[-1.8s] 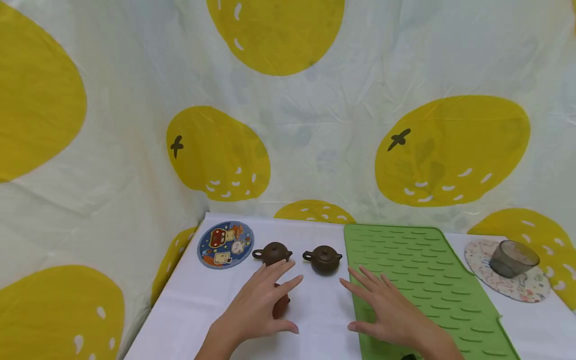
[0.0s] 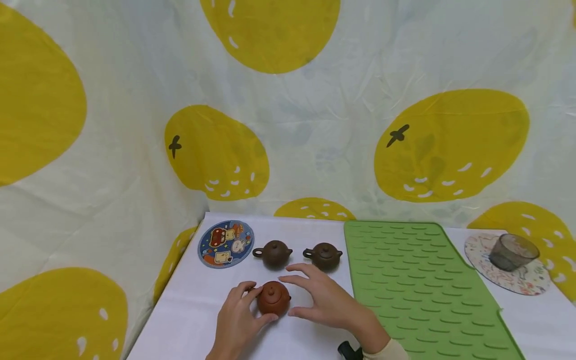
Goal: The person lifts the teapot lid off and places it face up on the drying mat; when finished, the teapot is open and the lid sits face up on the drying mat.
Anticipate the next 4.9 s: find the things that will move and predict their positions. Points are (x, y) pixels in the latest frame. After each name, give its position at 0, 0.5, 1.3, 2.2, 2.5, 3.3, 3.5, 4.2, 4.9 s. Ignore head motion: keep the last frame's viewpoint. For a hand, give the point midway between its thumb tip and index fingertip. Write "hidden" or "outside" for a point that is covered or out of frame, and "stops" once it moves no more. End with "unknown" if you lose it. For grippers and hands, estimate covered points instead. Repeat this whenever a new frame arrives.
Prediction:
reddish-brown clay teapot lid: (272, 293) (272, 293) (272, 291) (273, 291) (286, 280) (349, 288) (359, 295) (379, 322) (381, 338)
right hand: (289, 298) (278, 310) (278, 307) (279, 301) (291, 290) (351, 296) (361, 303) (381, 328) (381, 342)

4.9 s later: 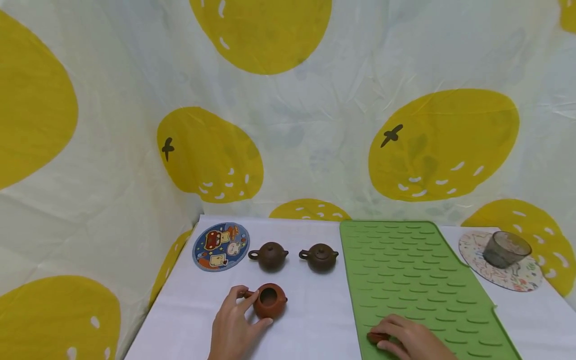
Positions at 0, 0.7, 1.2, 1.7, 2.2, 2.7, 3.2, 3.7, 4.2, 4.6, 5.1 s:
reddish-brown clay teapot lid: (378, 338) (373, 326) (375, 322) stops
left hand: (271, 309) (271, 309) (271, 309) (271, 309) (271, 309) (271, 309) (278, 297) (311, 259) (325, 254) stops
right hand: (378, 343) (374, 323) (373, 330) stops

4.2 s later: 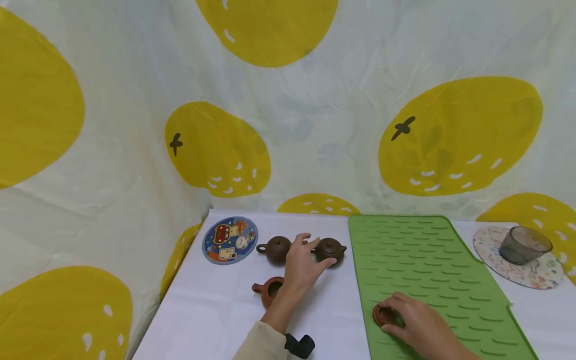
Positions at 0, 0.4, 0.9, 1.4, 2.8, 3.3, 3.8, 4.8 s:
dark brown clay teapot lid: (329, 245) (329, 245) (329, 245) (329, 245) (329, 245) (328, 246) (329, 245) (352, 234)
right hand: (385, 323) (385, 324) (385, 324) (386, 322) (342, 248) (336, 255) (337, 256) (356, 241)

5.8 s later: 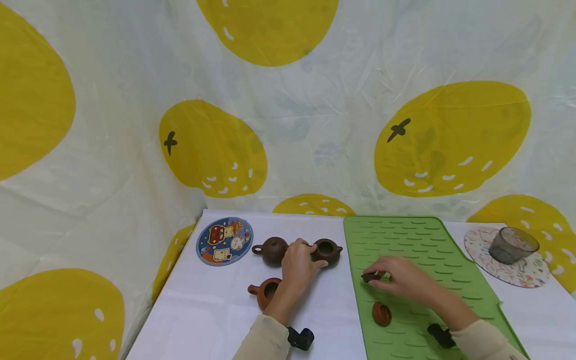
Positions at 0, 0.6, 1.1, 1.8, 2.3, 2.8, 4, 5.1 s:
left hand: (328, 256) (327, 255) (327, 256) (327, 255) (327, 256) (294, 236) (274, 253) (274, 253)
right hand: (373, 281) (372, 279) (371, 279) (372, 278) (373, 278) (373, 277) (373, 277) (363, 265)

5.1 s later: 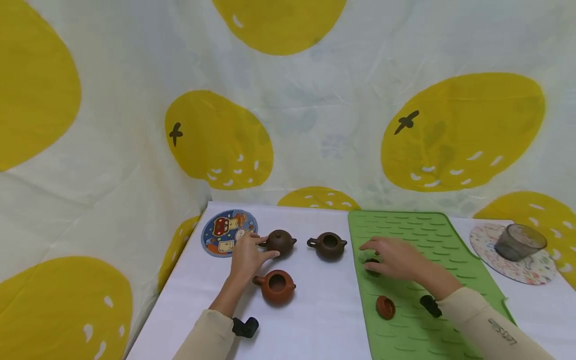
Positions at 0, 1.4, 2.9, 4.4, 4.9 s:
dark brown clay teapot lid: (279, 237) (277, 238) (277, 239) (341, 206) (367, 226)
right hand: (368, 260) (280, 249) (283, 248) (342, 209) (368, 226)

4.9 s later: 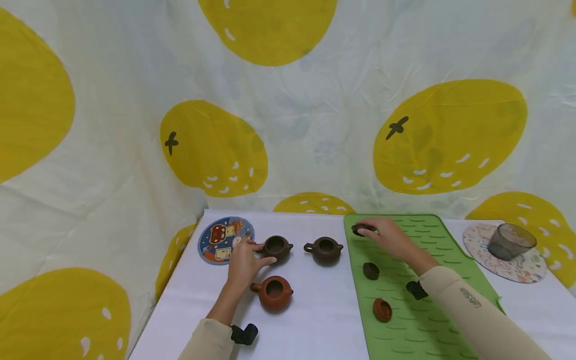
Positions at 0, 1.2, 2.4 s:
right hand: (363, 229) (365, 240) (369, 240)

